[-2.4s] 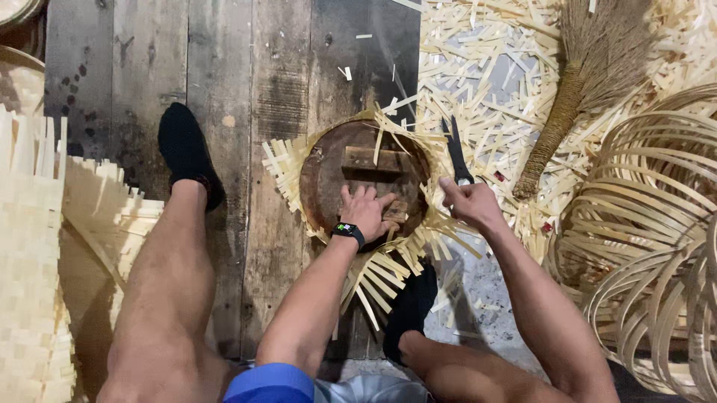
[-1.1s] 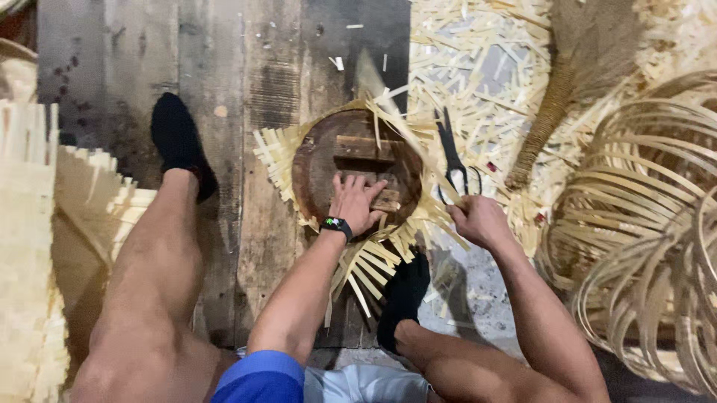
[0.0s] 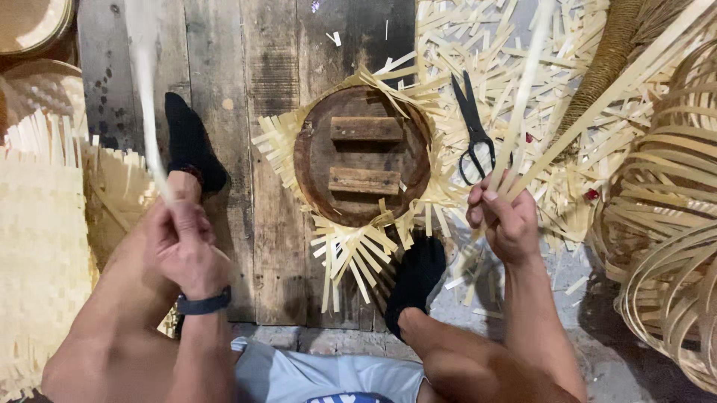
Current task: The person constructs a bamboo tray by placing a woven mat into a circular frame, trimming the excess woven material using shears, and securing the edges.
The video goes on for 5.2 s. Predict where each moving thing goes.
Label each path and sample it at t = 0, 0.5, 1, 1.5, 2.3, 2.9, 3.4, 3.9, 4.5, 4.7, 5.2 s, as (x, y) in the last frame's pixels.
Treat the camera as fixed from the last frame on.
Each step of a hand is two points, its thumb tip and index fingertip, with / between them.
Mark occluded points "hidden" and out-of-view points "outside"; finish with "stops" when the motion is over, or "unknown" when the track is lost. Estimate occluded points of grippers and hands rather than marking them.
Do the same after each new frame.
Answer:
black shears: (475, 132) (475, 132) (475, 132) (475, 132) (475, 132) (475, 132) (475, 132) (524, 142) (498, 161) (465, 142) (464, 137)
round wooden mold: (362, 156) (362, 156) (362, 156) (362, 156) (362, 156) (362, 156) (362, 156) (385, 155) (374, 150) stops
woven bamboo tray: (360, 159) (360, 159) (360, 159) (360, 159) (360, 159) (360, 159) (409, 162) (393, 163) (365, 139) (362, 144) (361, 145)
bunch of long bamboo strips: (532, 129) (458, 121) (475, 130) (496, 122) (493, 138) outside outside outside stops
single long bamboo strip: (147, 101) (338, 156) (387, 151) (350, 172) (563, 144) hidden hidden hidden hidden hidden hidden
left hand: (198, 208)/(203, 207) (364, 241)/(355, 235) (358, 245)/(356, 248) (364, 255)/(358, 253) (460, 237)/(444, 209) (367, 207)/(362, 201) (364, 184)/(367, 183) (391, 206)/(367, 165) (407, 199)/(394, 169) (406, 200)/(394, 170) (402, 206)/(391, 175)
right hand: (486, 194)/(482, 187) (458, 201)/(452, 206) (465, 203)/(460, 208) (471, 204)/(464, 209) (461, 205)/(451, 196) outside outside (504, 185)/(524, 172) (498, 204)/(518, 205) (488, 184)/(500, 176) (480, 187)/(507, 175)

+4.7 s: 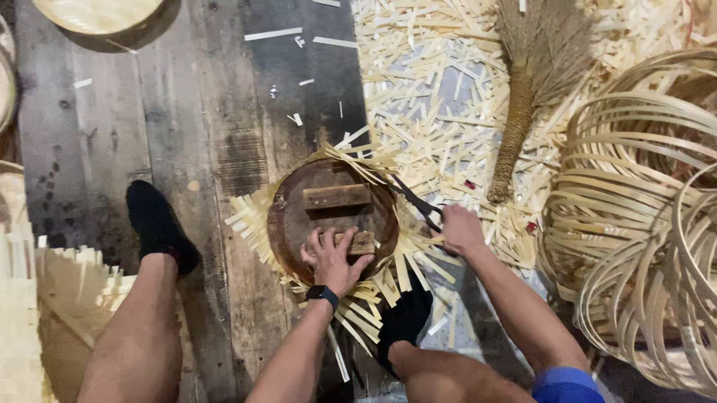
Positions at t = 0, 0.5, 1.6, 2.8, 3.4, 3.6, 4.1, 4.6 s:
black shears: (419, 205) (421, 206) (408, 201) (383, 197) (396, 203) (387, 200) (399, 204) (400, 203)
round wooden mold: (334, 222) (333, 222) (332, 231) (325, 236) stops
woven bamboo tray: (332, 225) (331, 226) (332, 235) (322, 236) stops
left hand: (372, 258)/(355, 231) (370, 264)/(353, 236) (353, 282)/(339, 254) (371, 266)/(331, 212) (356, 282)/(337, 220) (358, 283)/(342, 222) (284, 186)/(267, 154) (201, 101)/(205, 108)
right hand: (438, 226)/(447, 217) (434, 232)/(453, 217) (413, 217)/(435, 209) (405, 218)/(421, 204) (414, 215)/(427, 214) (402, 218)/(422, 208) (414, 220)/(429, 213) (413, 218)/(429, 211)

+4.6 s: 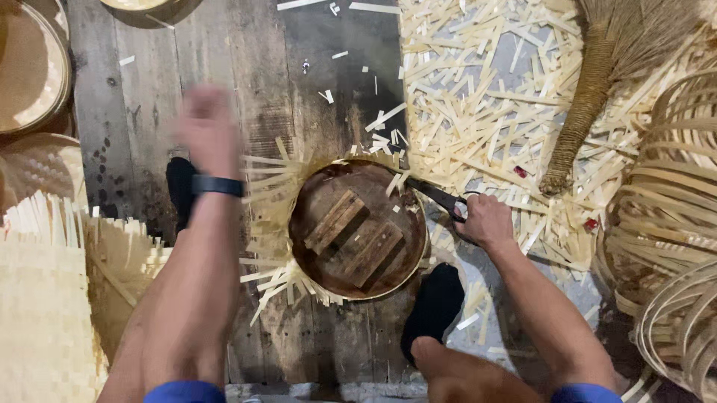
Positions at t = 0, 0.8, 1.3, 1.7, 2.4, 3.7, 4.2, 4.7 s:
black shears: (441, 198) (449, 209) (440, 196) (425, 185) (424, 187) (437, 203) (431, 187) (427, 188)
pair of long bamboo strips: hidden (454, 260) (419, 265) (389, 226) (319, 127) (332, 190) (349, 152) (363, 146)
left hand: (229, 97)/(234, 103) (359, 270)/(367, 240) (344, 273)/(353, 248) (302, 207)/(289, 202) (256, 170)/(249, 171) (346, 236)/(303, 228) (346, 235)/(303, 217) (343, 230)/(311, 207)
right hand: (455, 216)/(474, 209) (459, 225)/(480, 222) (451, 207)/(469, 206) (445, 200)/(462, 202) (446, 201)/(459, 197) (450, 219)/(466, 219) (449, 205)/(467, 200) (446, 209)/(465, 199)

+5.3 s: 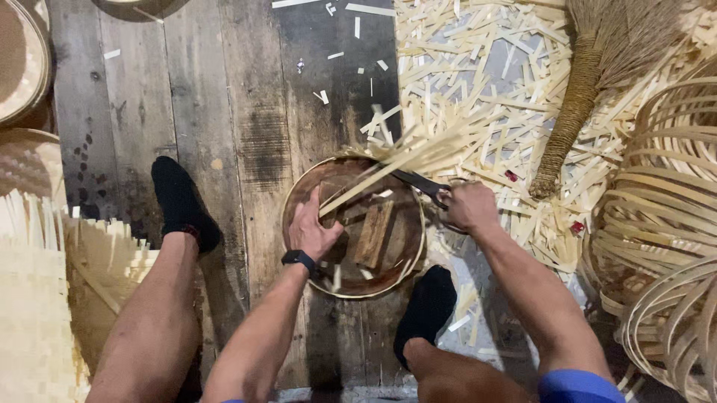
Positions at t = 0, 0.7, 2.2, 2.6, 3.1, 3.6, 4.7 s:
black shears: (425, 186) (437, 202) (431, 200) (406, 192) (482, 187) stops
round wooden mold: (353, 226) (350, 235) (345, 240) (347, 242) (350, 243) (350, 243) (359, 248)
woven bamboo tray: (353, 226) (350, 235) (345, 240) (347, 242) (350, 243) (350, 243) (359, 248)
pair of long bamboo strips: (398, 165) (423, 197) (425, 230) (425, 233) (420, 182) (670, 325) hidden
left hand: (339, 222)/(318, 183) (342, 226)/(337, 183) (340, 214)/(364, 194) (348, 231)/(366, 199) (379, 202)/(381, 192) (506, 350)/(509, 327) (403, 195)/(396, 187)
right hand: (439, 205)/(461, 199) (454, 218)/(470, 217) (447, 211)/(464, 211) (425, 209)/(440, 195) (477, 224)/(514, 204) (561, 388)/(552, 388) (424, 252)/(429, 256)

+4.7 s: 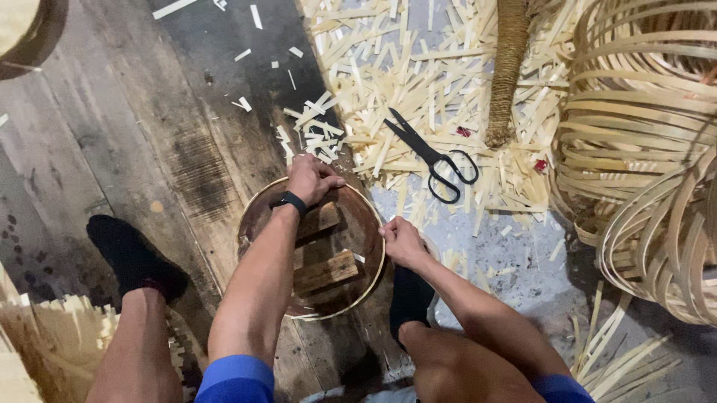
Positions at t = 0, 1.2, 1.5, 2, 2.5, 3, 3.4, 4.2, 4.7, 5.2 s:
round wooden mold: (314, 246) (310, 230) (304, 224) (297, 209) (270, 233) (321, 226) (327, 225) (338, 282) (319, 232) (318, 214)
woven bamboo tray: (314, 246) (310, 230) (304, 224) (297, 209) (280, 222) (238, 208) (175, 211) (275, 218) (225, 159) (23, 151)
left hand: (342, 180)/(333, 174) (255, 269)/(256, 269) (259, 273)/(262, 273) (302, 280)/(297, 282) (258, 288)/(258, 284) (194, 282)/(185, 249) (5, 238)/(52, 252) (251, 202)/(225, 191) (239, 251)/(239, 240) (119, 212)/(113, 199)
right hand: (382, 230)/(388, 233) (374, 237)/(376, 232) (372, 224)/(375, 220) (366, 227)/(371, 226) (279, 266)/(262, 230) (335, 222)/(325, 209) (356, 218)/(326, 220) (368, 257)/(369, 254) (377, 250)/(376, 246) (388, 248)/(386, 248)

